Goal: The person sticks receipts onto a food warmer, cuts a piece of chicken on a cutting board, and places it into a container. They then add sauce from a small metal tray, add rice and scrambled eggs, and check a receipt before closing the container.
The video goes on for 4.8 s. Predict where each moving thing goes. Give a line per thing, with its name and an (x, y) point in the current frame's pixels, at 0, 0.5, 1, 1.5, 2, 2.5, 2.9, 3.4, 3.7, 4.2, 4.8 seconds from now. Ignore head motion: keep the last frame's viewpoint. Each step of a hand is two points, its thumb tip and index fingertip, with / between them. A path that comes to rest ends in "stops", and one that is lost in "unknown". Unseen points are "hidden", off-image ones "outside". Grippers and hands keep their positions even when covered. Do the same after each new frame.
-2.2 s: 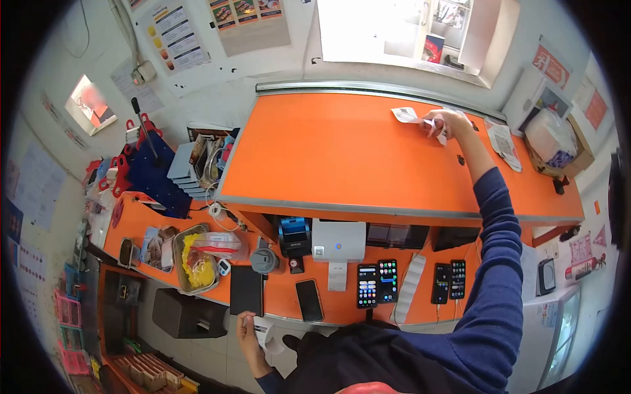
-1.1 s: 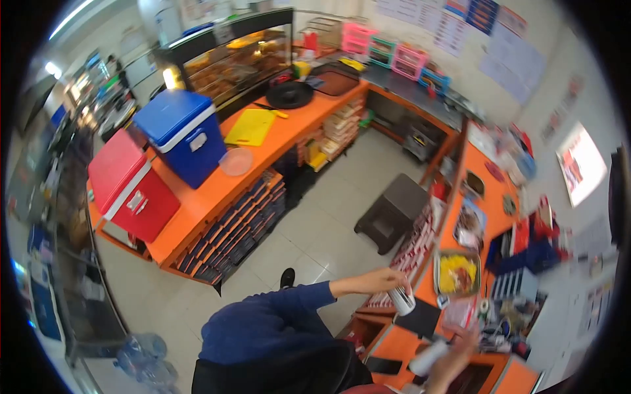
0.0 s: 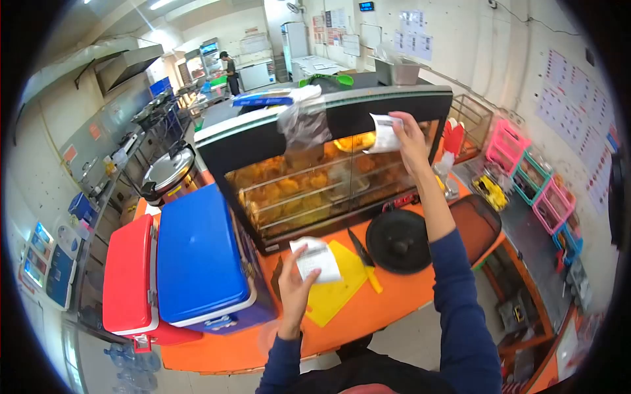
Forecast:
long white paper receipt: (317, 260) (353, 123) (359, 115) (357, 118) (362, 119) (362, 111) (349, 113) stops
short white paper receipt: (385, 133) (384, 105) (380, 107) (380, 106) (381, 106) (380, 105) (386, 106) stops
black mesh food cover: (475, 227) (475, 227) (475, 227) (475, 227) (475, 227) (475, 227) (475, 227) (470, 226) (472, 233) (519, 185) (544, 226)
left hand: (319, 270)/(306, 245) (359, 123)/(355, 99) (364, 115)/(359, 96) (364, 109)/(360, 96) (370, 105)/(366, 94) (370, 107)/(363, 96) (374, 138)/(366, 120) (459, 215)/(453, 211) (447, 223)/(441, 229) (495, 218)/(491, 223) (533, 255)/(535, 258)
right hand: (392, 121)/(392, 111) (390, 92)/(391, 89) (387, 100)/(387, 94) (389, 100)/(388, 94) (388, 101)/(388, 94) (388, 100)/(389, 94) (467, 170)/(469, 168) (474, 204)/(482, 195) (487, 207)/(486, 196) (529, 172)/(528, 165) (557, 222)/(557, 211)

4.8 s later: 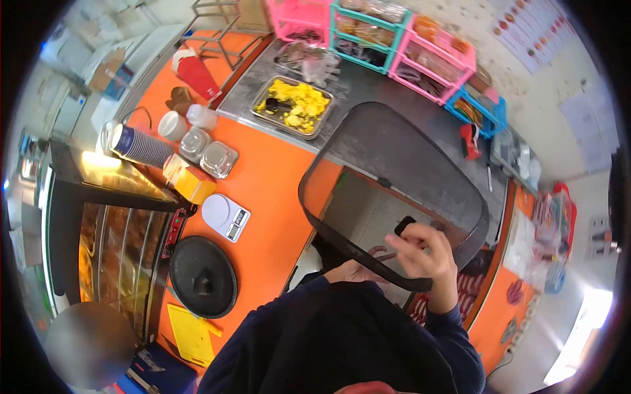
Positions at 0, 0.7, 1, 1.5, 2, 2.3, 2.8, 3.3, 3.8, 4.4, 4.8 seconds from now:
black mesh food cover: (392, 195) (283, 249) (165, 131) (128, 33) (153, 81) (163, 91) stops
left hand: (375, 257)/(387, 247) (301, 289)/(314, 280) (227, 265)/(228, 254) (209, 249)/(213, 244) (184, 216)/(189, 215) (184, 217)/(190, 215) (194, 223)/(200, 220) (221, 243)/(228, 241) (298, 290)/(298, 286) (309, 185)/(287, 185) outside
right hand: (407, 239)/(395, 234) (332, 312)/(329, 296) (195, 139)/(131, 104) (131, 39)/(111, 39) (140, 80)/(130, 80) (146, 84)/(144, 85) (156, 116)/(153, 116) (379, 144)/(375, 139) (397, 56)/(394, 53) (329, 196)/(296, 179) outside

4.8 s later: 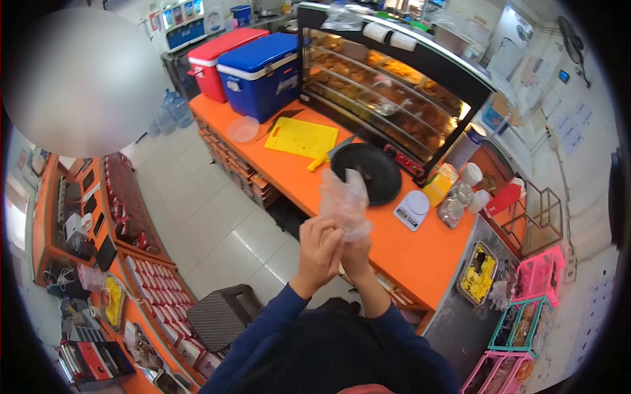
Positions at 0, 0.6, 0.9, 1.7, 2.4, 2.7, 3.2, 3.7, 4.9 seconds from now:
orange and blue takeaway box: hidden hidden hidden (244, 213) (378, 258) (390, 244) stops
food warmer sliding glass door: (337, 71) (337, 71) (337, 71) (337, 71) (338, 75) (339, 72) (383, 97) stops
left hand: (345, 242)/(347, 231) (237, 201)/(233, 197) (243, 193)/(244, 190) (225, 181)/(233, 189) (309, 60)/(303, 56) (311, 61)/(307, 52) (301, 95)/(309, 89) (269, 106)/(274, 110) (269, 119)/(273, 121)
right hand: (330, 230)/(336, 212) (239, 173)/(228, 175) (247, 174)/(250, 181) (235, 192)/(237, 189) (392, 225)/(400, 233) (394, 188)/(400, 191) (316, 40)/(321, 36) (327, 31)/(334, 32) (317, 127)/(327, 124)

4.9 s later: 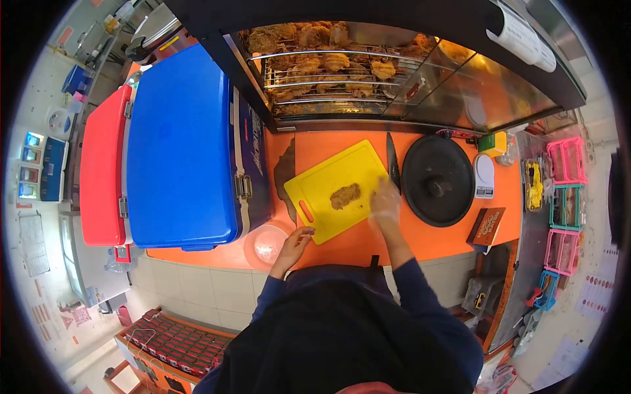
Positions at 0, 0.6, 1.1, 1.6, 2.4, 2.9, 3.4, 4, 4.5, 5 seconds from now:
yellow-handled knife: (392, 165) (354, 210) (346, 201) (350, 204) (355, 199) (363, 198) (350, 202) (338, 206) (336, 200) (382, 180)
left hand: (309, 234)/(313, 228) (357, 156)/(359, 148) (357, 162)/(356, 147) (363, 166)/(365, 150) (367, 164)/(369, 149) (376, 161)/(379, 147) (360, 162)/(362, 144) (345, 165)/(345, 148) (337, 153)/(336, 137) (296, 214)/(295, 198)
right hand: (377, 187)/(384, 172) (354, 231)/(359, 218) (348, 216)/(357, 213) (353, 213)/(359, 219) (357, 210)/(361, 218) (365, 207)/(371, 216) (353, 209)/(356, 216) (343, 221)/(346, 225) (333, 221)/(341, 219) (374, 201)/(389, 191)

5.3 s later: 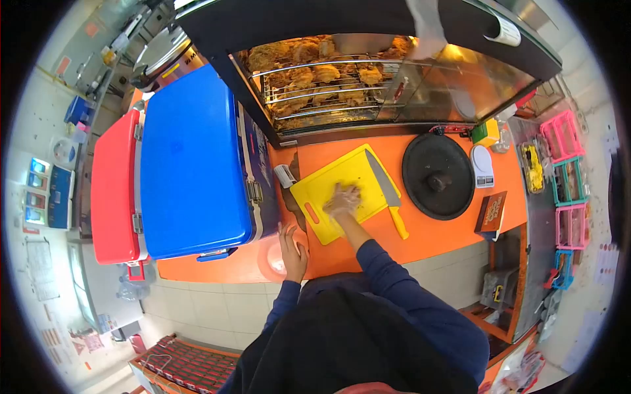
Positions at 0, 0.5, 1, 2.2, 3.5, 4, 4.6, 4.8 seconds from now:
orange and blue takeaway box: (490, 215) (490, 215) (495, 217) hidden (492, 200) stops
fried chicken piece: (344, 196) (381, 193) hidden hidden hidden hidden hidden hidden
red cooler lid: (115, 189) (115, 189) (115, 189) (115, 189) (125, 188) (97, 197) (96, 158) (98, 157)
left hand: (298, 241)/(297, 224) (336, 259)/(340, 247) (512, 240)/(513, 225) unknown
right hand: (325, 199)/(345, 176) (386, 192)/(382, 183) (512, 213)/(512, 210) unknown

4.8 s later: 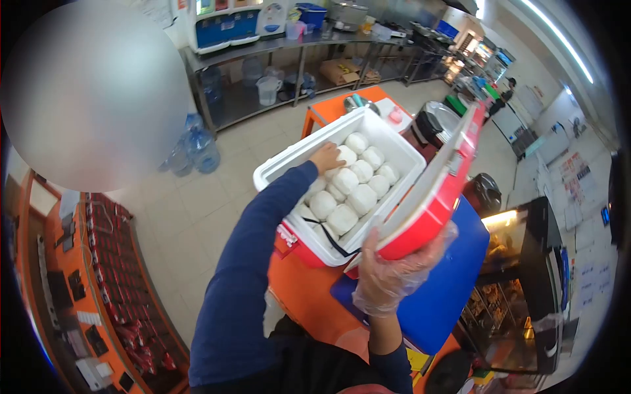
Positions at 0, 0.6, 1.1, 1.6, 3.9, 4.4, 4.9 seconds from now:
red cooler lid: (438, 187) (378, 194) (382, 190) stops
paper-wrapped rice ball: (343, 157) (409, 291) (444, 389) outside outside stops
left hand: (329, 162)/(344, 158) (233, 169)/(180, 112) outside/(474, 390) outside unknown
right hand: (379, 226)/(439, 222) (304, 212)/(309, 190) outside/(449, 383) outside unknown

